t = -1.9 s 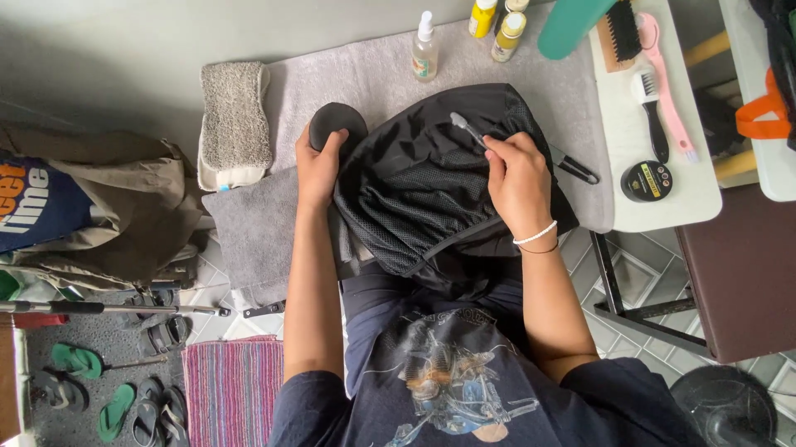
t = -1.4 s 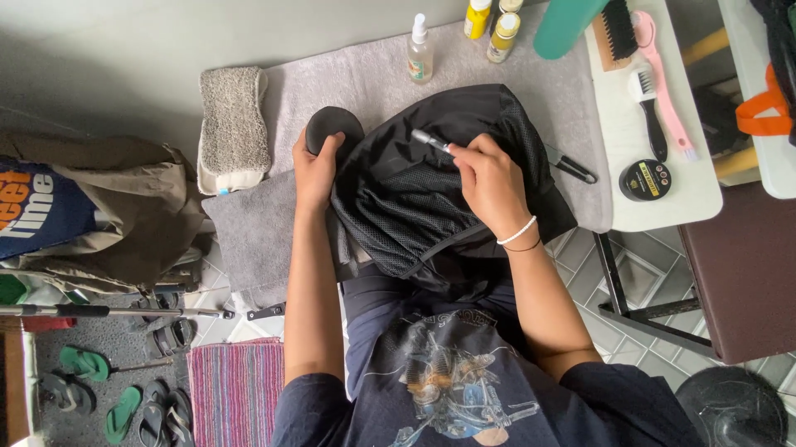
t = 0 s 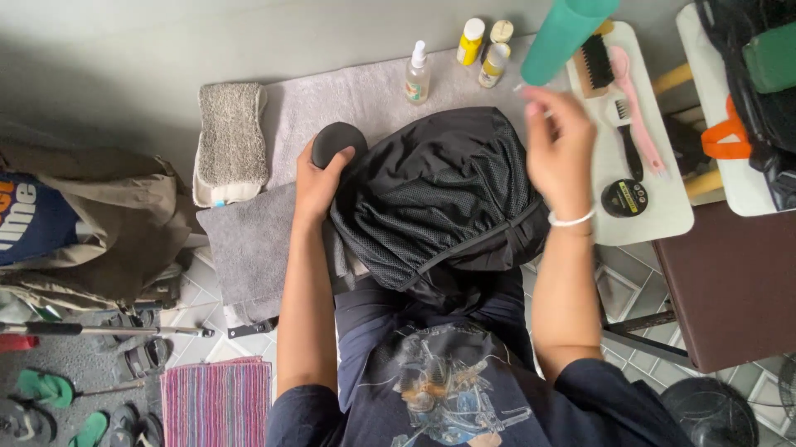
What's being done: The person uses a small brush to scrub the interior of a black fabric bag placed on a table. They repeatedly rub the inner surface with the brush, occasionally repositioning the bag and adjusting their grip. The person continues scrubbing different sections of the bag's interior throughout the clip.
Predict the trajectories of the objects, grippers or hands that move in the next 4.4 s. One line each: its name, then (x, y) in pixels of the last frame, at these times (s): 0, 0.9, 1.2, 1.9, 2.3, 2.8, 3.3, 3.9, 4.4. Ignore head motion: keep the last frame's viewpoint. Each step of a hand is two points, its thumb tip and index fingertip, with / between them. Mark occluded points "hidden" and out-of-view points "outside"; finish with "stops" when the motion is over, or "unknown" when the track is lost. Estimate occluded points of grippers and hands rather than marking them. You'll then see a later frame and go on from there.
small gray toothbrush: (535, 97) (435, 144) (422, 151) (428, 146) (419, 149) (428, 150) (426, 159) (428, 168) (430, 154)
right hand: (535, 103)/(523, 91) (447, 154)/(437, 144) (433, 162)/(423, 152) (442, 154)/(429, 145) (433, 156)/(420, 146) (441, 157)/(428, 147) (438, 163)/(427, 158) (443, 169)/(430, 164) (442, 156)/(433, 153)

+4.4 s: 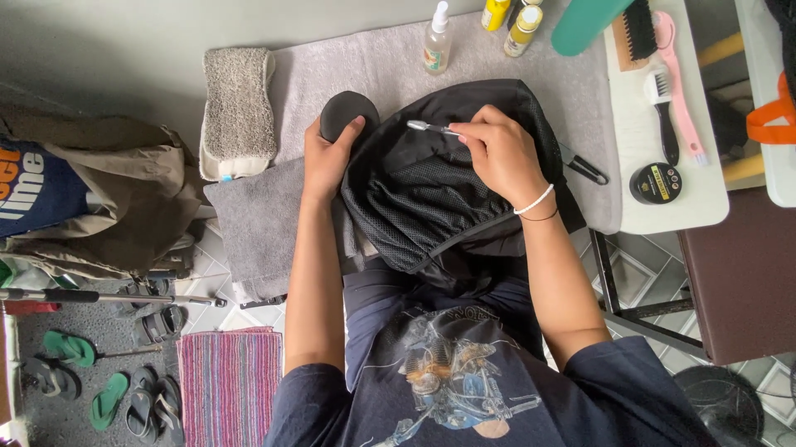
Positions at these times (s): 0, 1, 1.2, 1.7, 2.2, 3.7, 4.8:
small gray toothbrush: (449, 132) (468, 127) (466, 125) (436, 140) (459, 131) (502, 112) (500, 112)
round black sponge pad: (350, 117) (348, 118) (347, 117) (349, 116) (349, 116) (453, 132) (401, 168)
black fabric bag with mesh pocket: (456, 183) (455, 184) (455, 183) (456, 183) (455, 183) (478, 181) (477, 183)
left hand: (361, 117)/(358, 115) (360, 116)/(357, 116) (359, 117)/(356, 116) (361, 116)/(358, 114) (360, 115)/(357, 114) (450, 151)/(456, 117) (385, 173)/(390, 161)
right hand: (462, 134)/(452, 130) (481, 133)/(470, 128) (479, 130)/(468, 124) (450, 140)/(438, 139) (473, 135)/(460, 130) (506, 127)/(502, 109) (505, 128)/(501, 113)

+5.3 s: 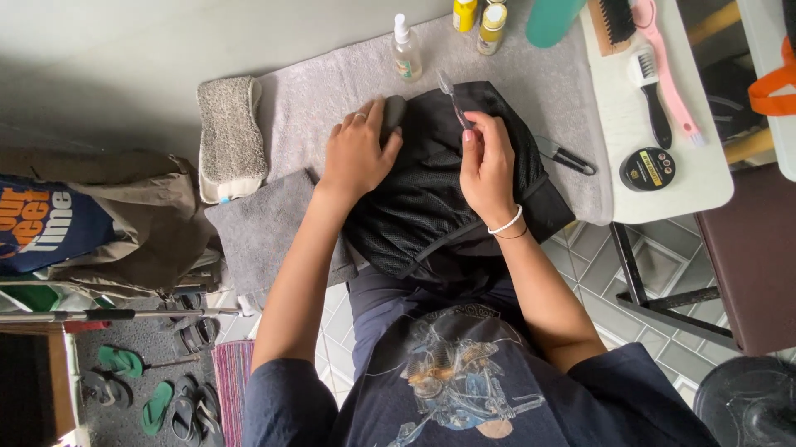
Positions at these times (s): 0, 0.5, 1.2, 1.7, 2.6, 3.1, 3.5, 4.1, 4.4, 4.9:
round black sponge pad: (389, 117) (394, 117) (383, 106) (308, 78) (297, 148) (289, 172) (193, 189) (415, 111) (389, 111) (414, 112)
left hand: (400, 131)/(381, 102) (400, 132)/(383, 114) (385, 101)/(379, 105) (304, 75)/(302, 88) (292, 144)/(290, 160) (285, 173)/(282, 181) (171, 190)/(207, 193) (428, 125)/(399, 105) (369, 117)/(375, 110) (423, 117)/(421, 113)

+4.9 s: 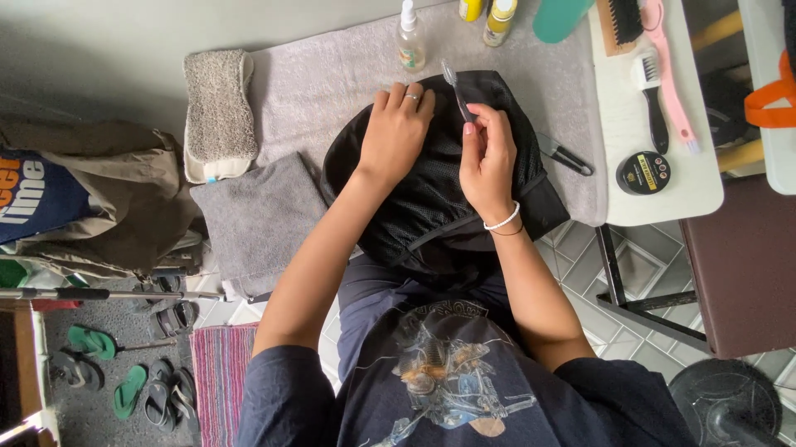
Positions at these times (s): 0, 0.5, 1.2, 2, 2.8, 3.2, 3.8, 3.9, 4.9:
small gray toothbrush: (464, 108) (466, 106) (471, 104) (460, 114) (451, 119) (450, 112) (455, 105) (452, 106) outside
round black sponge pad: (417, 99) (416, 117) (401, 129) (398, 144) (397, 143) (397, 143) (402, 102) (395, 87) (372, 101)
left hand: (425, 105)/(423, 101) (417, 133)/(419, 117) (399, 136)/(400, 126) (434, 151)/(389, 153) (434, 152)/(389, 153) (426, 151)/(388, 148) (406, 114)/(396, 100) (388, 99)/(390, 80) (394, 109)/(378, 119)
right hand: (470, 126)/(466, 109) (472, 123)/(469, 108) (477, 123)/(474, 108) (469, 131)/(462, 116) (462, 136)/(454, 119) (462, 133)/(454, 116) (463, 125)/(455, 108) (465, 127)/(455, 109) outside

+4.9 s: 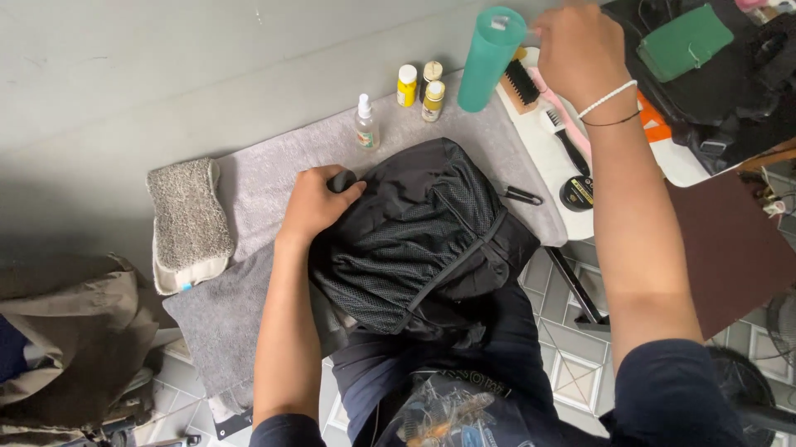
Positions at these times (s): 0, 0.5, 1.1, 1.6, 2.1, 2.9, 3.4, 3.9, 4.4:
small gray toothbrush: (530, 29) (521, 35) (514, 92) (428, 191) (423, 186) (435, 193) (440, 200) (446, 207) (446, 195)
left hand: (362, 184)/(349, 195) (361, 185)/(347, 194) (357, 184)/(345, 183) stops
right hand: (558, 32)/(539, 38) (554, 35)/(538, 39) (519, 115)/(508, 103) (440, 200)/(432, 193) (436, 194)/(427, 186) (448, 200)/(438, 193) (455, 206)/(442, 200) (461, 212)/(451, 209) (460, 202)/(449, 198)

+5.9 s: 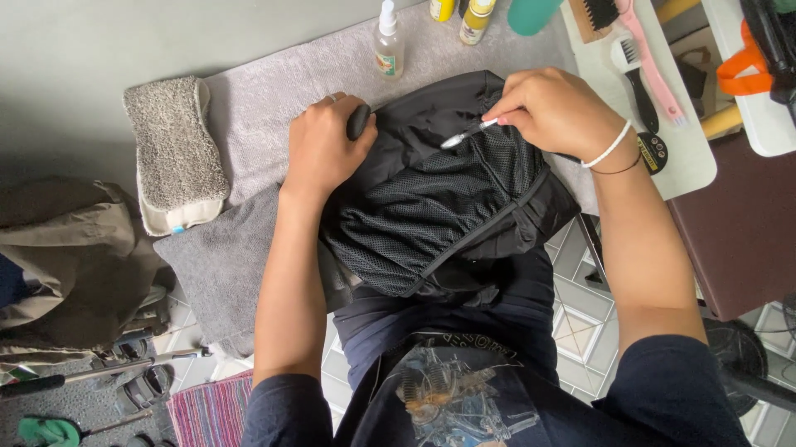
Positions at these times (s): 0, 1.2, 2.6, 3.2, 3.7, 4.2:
small gray toothbrush: (478, 128) (461, 113) (437, 135) (457, 146) (475, 143) (633, 3)
right hand: (504, 114)/(485, 121) (482, 112)/(463, 111) (457, 138)/(443, 135) (477, 157)/(462, 145) (490, 154)/(480, 146) (645, 22)/(636, 1)

